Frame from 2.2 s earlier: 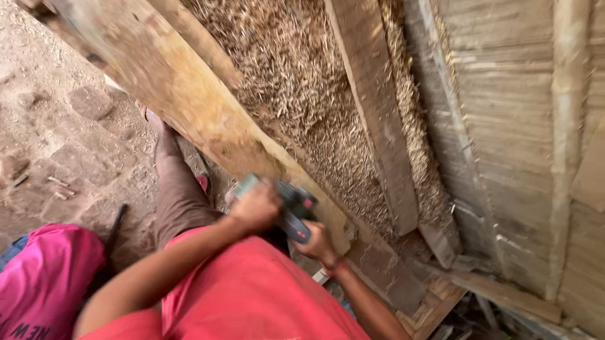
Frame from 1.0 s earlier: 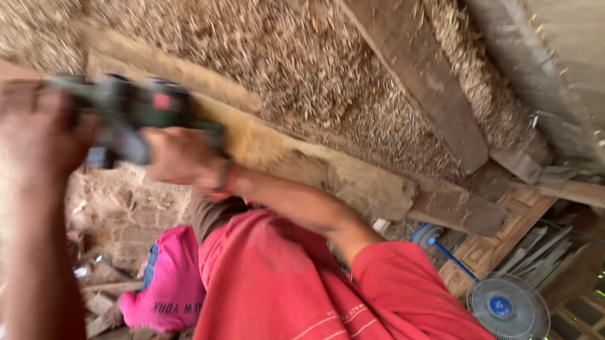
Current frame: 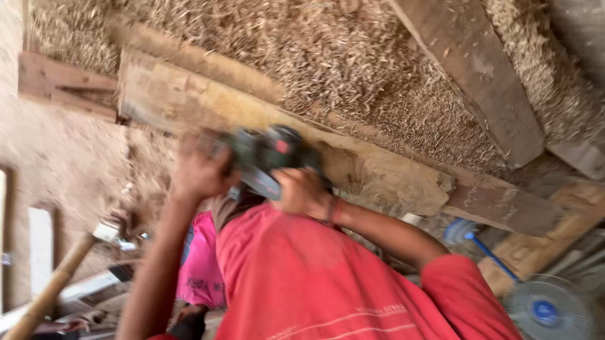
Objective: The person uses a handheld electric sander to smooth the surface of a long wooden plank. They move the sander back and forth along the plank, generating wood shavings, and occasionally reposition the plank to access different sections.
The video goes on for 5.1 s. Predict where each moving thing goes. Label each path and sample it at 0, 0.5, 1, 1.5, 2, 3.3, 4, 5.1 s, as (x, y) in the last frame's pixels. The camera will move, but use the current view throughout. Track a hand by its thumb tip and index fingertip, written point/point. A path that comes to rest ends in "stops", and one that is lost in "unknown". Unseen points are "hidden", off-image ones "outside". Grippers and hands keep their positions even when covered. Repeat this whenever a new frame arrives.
green electric hand planer: (260, 161) (131, 112) (365, 177) (252, 125) (174, 96) (182, 93) (374, 183) (106, 59)
left hand: (237, 171)/(227, 149) (119, 129)/(97, 112) (350, 186)/(356, 166) (224, 129)/(213, 98) (153, 95)/(145, 71) (150, 95)/(111, 40) (358, 190)/(375, 167) (39, 67)/(18, 54)
right hand: (270, 195)/(274, 180) (146, 158)/(149, 147) (371, 205)/(377, 194) (255, 164)/(264, 153) (192, 141)/(194, 133) (176, 141)/(199, 122) (380, 209)/(386, 201) (114, 99)/(125, 92)

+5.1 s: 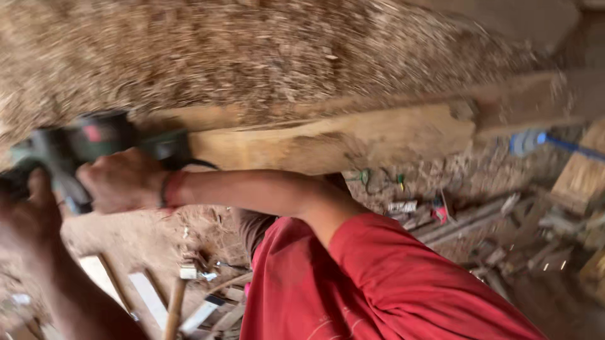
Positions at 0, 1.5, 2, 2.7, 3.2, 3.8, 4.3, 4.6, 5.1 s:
green electric hand planer: (80, 156) (197, 167) (77, 167) (356, 148) (255, 170) (155, 169) (384, 133) (347, 138) (198, 155)
left hand: (45, 185)/(26, 182) (142, 168)/(139, 166) (23, 172)/(27, 181) (343, 159)/(333, 138) (231, 181)/(217, 171) (111, 170)/(97, 166) (370, 148)/(375, 113) (334, 153)/(321, 116) (175, 168)/(139, 150)
right hand: (89, 194)/(95, 183) (216, 203)/(217, 185) (73, 202)/(84, 197) (373, 172)/(375, 163) (272, 201)/(275, 187) (174, 210)/(177, 201) (398, 160)/(401, 150) (367, 161)/(370, 153) (216, 188)/(218, 176)

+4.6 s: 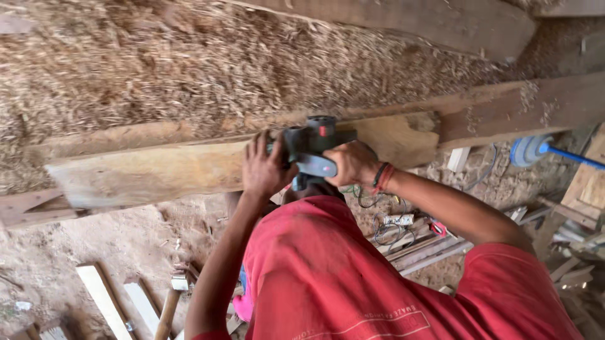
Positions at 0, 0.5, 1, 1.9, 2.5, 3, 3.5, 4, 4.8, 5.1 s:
green electric hand planer: (307, 151) (158, 168) (159, 165) (350, 144) (182, 157) (265, 156) (381, 144) (204, 161) (379, 132) (313, 147)
left hand: (296, 165)/(280, 130) (140, 181)/(106, 164) (148, 184)/(140, 170) (335, 160)/(325, 128) (178, 168)/(149, 146) (235, 157)/(229, 151) (372, 159)/(361, 130) (192, 166)/(163, 157) (373, 136)/(364, 127) (290, 144)/(274, 139)
right hand: (327, 173)/(330, 165) (170, 200)/(174, 187) (173, 205)/(171, 191) (368, 168)/(371, 158) (178, 198)/(190, 175) (281, 191)/(280, 172) (398, 165)/(401, 155) (224, 184)/(225, 167) (395, 147)/(399, 137) (326, 161)/(331, 150)

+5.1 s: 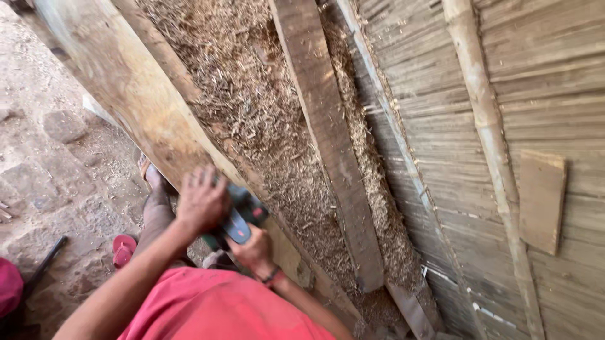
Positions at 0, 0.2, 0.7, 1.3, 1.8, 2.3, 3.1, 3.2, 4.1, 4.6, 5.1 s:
green electric hand planer: (234, 214) (191, 160) (152, 91) (255, 239) (177, 151) (147, 102) (251, 250) (228, 231) (187, 168) (280, 289) (217, 232)
left hand: (228, 193)/(222, 179) (184, 120)/(174, 116) (145, 51)/(134, 46) (254, 230)/(254, 214) (170, 103)/(162, 101) (144, 63)/(136, 62) (249, 250)/(244, 229) (224, 226)/(218, 203) (183, 146)/(164, 133) (280, 284)/(280, 268) (210, 210)/(205, 203)
right hand: (226, 236)/(236, 234) (189, 180)/(201, 180) (143, 111)/(160, 107) (254, 263)/(263, 259) (175, 169)/(187, 169) (145, 126)/(163, 119) (257, 275)/(267, 270) (235, 252)/(244, 249) (187, 193)/(196, 181) (280, 309)/(289, 303) (213, 253)/(224, 252)

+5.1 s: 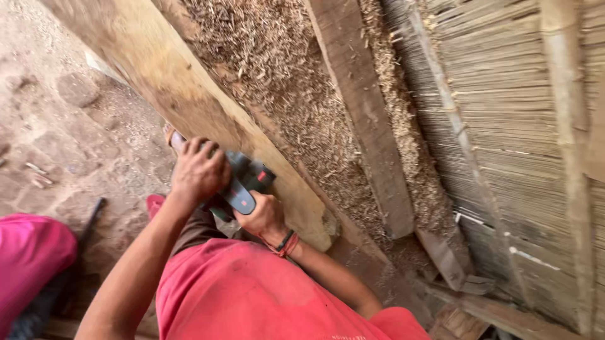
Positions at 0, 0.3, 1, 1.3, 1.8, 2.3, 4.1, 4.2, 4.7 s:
green electric hand planer: (236, 183) (176, 125) (273, 221) (294, 241) (247, 171) (208, 114) (243, 176) (283, 218) (312, 235)
left hand: (227, 160)/(221, 154) (145, 88)/(144, 82) (249, 212)/(264, 194) (283, 239)/(295, 218) (225, 159)/(227, 145) (164, 97)/(160, 75) (197, 161)/(212, 137) (245, 208)/(262, 189) (300, 233)/(313, 219)
right hand: (235, 204)/(246, 203) (165, 154)/(178, 149) (268, 243)/(275, 236) (290, 268)/(298, 260) (247, 202)/(256, 196) (224, 142)/(232, 138) (246, 200)/(253, 192) (280, 245)/(287, 232) (304, 268)/(313, 260)

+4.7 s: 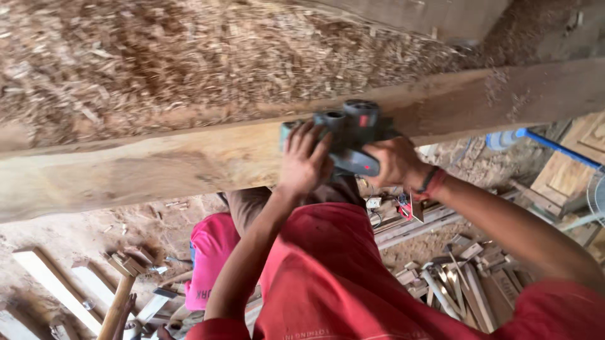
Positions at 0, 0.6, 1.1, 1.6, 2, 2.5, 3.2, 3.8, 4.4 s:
green electric hand planer: (345, 140) (102, 164) (285, 170) (359, 173) (256, 185) (223, 180) (269, 168) (79, 177) (326, 153)
right hand: (362, 174)/(367, 158) (86, 219)/(94, 200) (298, 217)/(302, 197) (368, 205)/(373, 192) (277, 225)/(280, 211) (232, 218)/(235, 207) (286, 194)/(293, 184) (87, 233)/(104, 207) (335, 182)/(335, 164)

